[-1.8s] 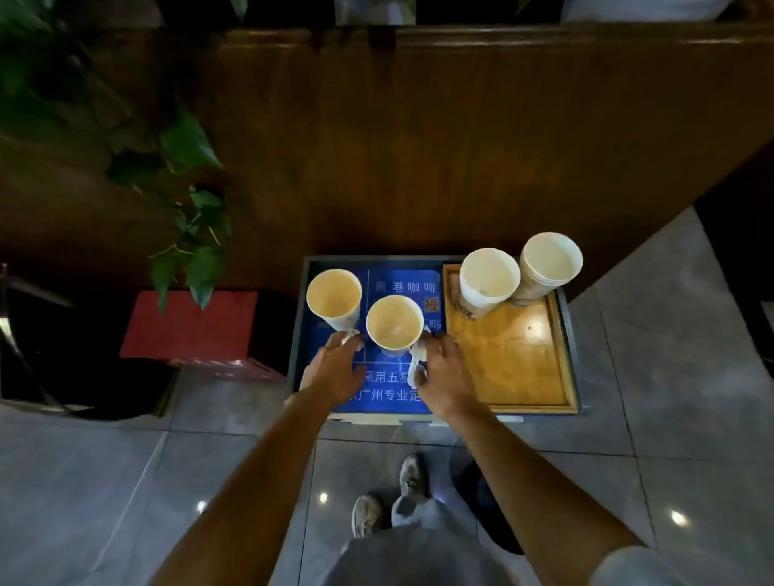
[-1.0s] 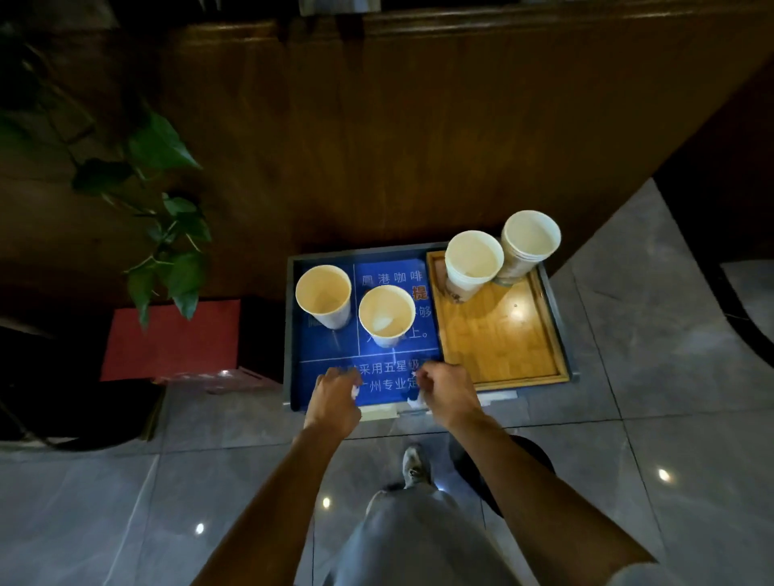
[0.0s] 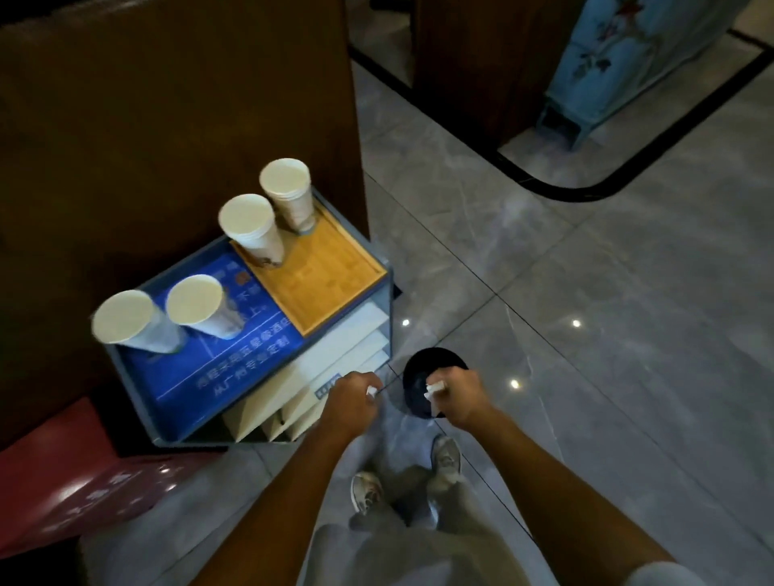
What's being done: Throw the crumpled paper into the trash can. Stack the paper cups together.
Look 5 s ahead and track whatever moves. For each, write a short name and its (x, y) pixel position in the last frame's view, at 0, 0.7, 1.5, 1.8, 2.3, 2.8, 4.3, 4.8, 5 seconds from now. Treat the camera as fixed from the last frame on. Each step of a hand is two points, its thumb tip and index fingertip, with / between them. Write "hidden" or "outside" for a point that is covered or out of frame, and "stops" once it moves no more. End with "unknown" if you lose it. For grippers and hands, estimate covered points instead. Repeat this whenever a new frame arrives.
small crumpled white paper: (371, 391) (430, 375) (430, 399) (434, 387) (423, 403) (423, 403) hidden hidden hidden
crumpled white paper: (433, 390) (456, 384) (432, 403) (437, 392) (431, 401) (431, 401) hidden hidden hidden
stack of white paper cups: (253, 228) (253, 228) (253, 228) (253, 228) (253, 228) (253, 228) (253, 228) (268, 224) (274, 230)
left hand: (370, 396)/(381, 387) (431, 376)/(433, 370) (424, 403)/(423, 402) (427, 397)/(429, 396) (388, 445)/(382, 447) (325, 536)/(322, 532) (277, 230)/(275, 226) (289, 215)/(244, 176) (286, 229)/(259, 194)
right hand: (437, 396)/(431, 395) (460, 389)/(452, 380) (440, 400)/(441, 399) (439, 398)/(440, 399) (435, 430)/(438, 431) (405, 498)/(412, 491) (307, 221)/(304, 216) (287, 207)/(259, 160) (287, 211)/(261, 173)

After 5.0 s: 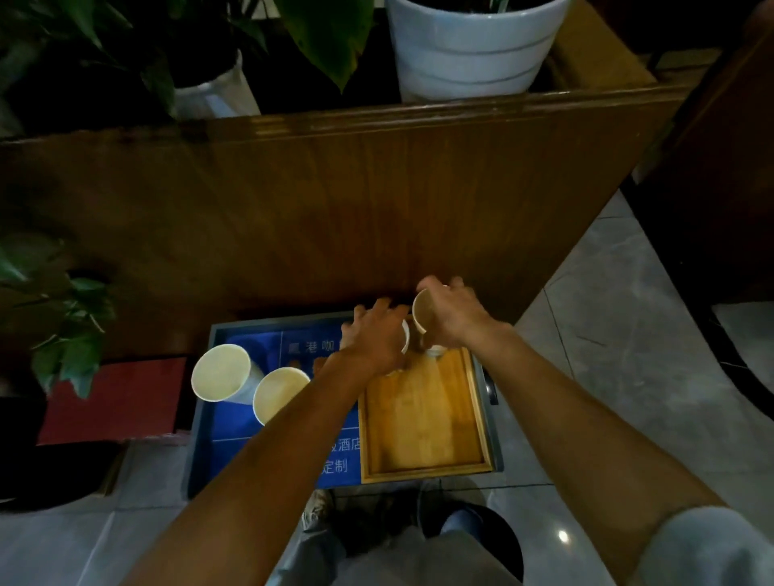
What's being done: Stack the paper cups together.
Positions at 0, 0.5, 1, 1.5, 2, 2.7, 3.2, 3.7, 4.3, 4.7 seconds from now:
single white paper cup: (226, 375) (226, 375) (226, 375) (226, 375) (226, 375) (226, 375) (219, 425) hidden hidden hidden
single white paper cup: (279, 394) (279, 394) (279, 394) (279, 394) (279, 394) (279, 394) (281, 443) hidden hidden hidden
stack of white paper cups: (400, 338) (392, 340) (320, 313) (185, 326) (207, 350) (226, 384) (244, 387) (268, 411) (251, 416) (250, 423)
stack of white paper cups: (427, 319) (430, 324) (397, 293) (302, 313) (303, 364) (306, 390) (297, 412) (293, 416) (296, 419) (295, 423)
left hand: (410, 369)/(405, 309) (396, 360)/(395, 312) (303, 348)/(290, 286) (119, 377)/(99, 307) (143, 399)/(141, 340) (173, 422)/(187, 365) (191, 427)/(213, 370) (229, 475)/(249, 394) (207, 467)/(223, 395) (201, 467)/(221, 391)
right hand: (422, 347)/(420, 288) (420, 345)/(426, 290) (365, 325)/(382, 256) (218, 368)/(236, 287) (222, 414)/(238, 346) (230, 444)/(256, 371) (230, 472)/(253, 392) (219, 479)/(255, 390) (248, 466)/(258, 387) (259, 472)/(250, 380)

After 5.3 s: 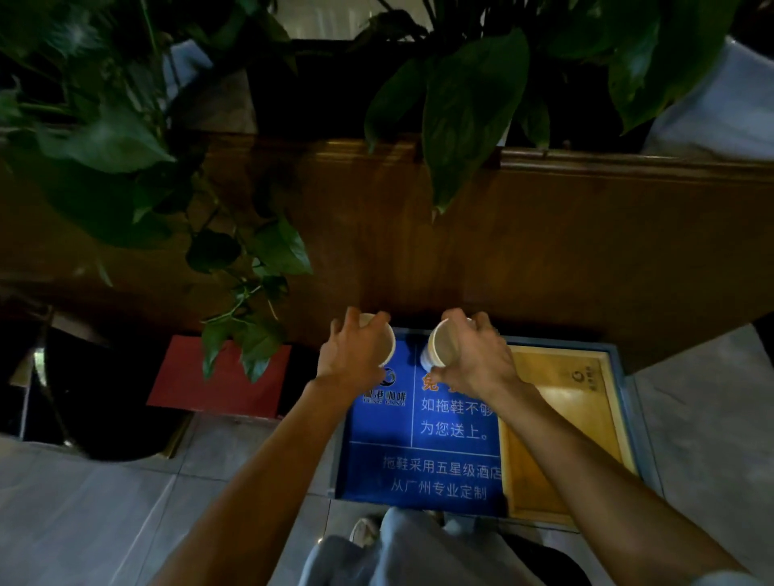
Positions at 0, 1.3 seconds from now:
stack of white paper cups: (380, 342) (384, 326)
stack of white paper cups: (441, 346) (424, 333)
left hand: (382, 379)/(385, 320) (383, 346)/(392, 298)
right hand: (429, 383)/(443, 320) (413, 345)/(425, 302)

